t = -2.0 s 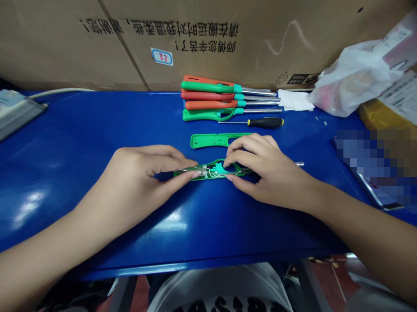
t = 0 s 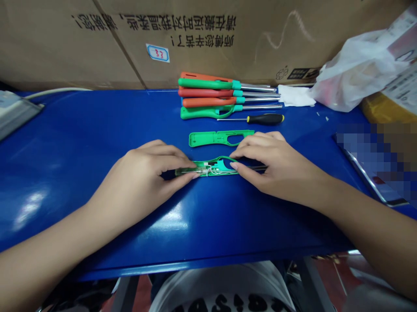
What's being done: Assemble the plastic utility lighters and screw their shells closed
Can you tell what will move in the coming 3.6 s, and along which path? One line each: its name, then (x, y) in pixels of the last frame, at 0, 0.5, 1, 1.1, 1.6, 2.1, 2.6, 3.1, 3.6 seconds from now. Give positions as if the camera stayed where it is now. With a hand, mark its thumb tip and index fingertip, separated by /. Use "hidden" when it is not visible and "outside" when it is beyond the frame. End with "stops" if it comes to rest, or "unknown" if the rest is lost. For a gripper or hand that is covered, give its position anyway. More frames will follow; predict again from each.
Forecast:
left hand: (200, 174)/(201, 171) (204, 173)/(204, 167) (205, 178)/(209, 167) (204, 177)/(210, 169) (207, 176)/(210, 170) (206, 175)/(209, 171) (203, 176)/(206, 177) (206, 182)/(215, 165) (210, 200)/(230, 172)
right hand: (235, 163)/(231, 165) (232, 169)/(229, 166) (232, 173)/(230, 165) (231, 173)/(229, 165) (232, 173)/(229, 165) (229, 174)/(228, 164) (228, 174)/(226, 164) (252, 165)/(253, 165) (253, 164)/(257, 168)

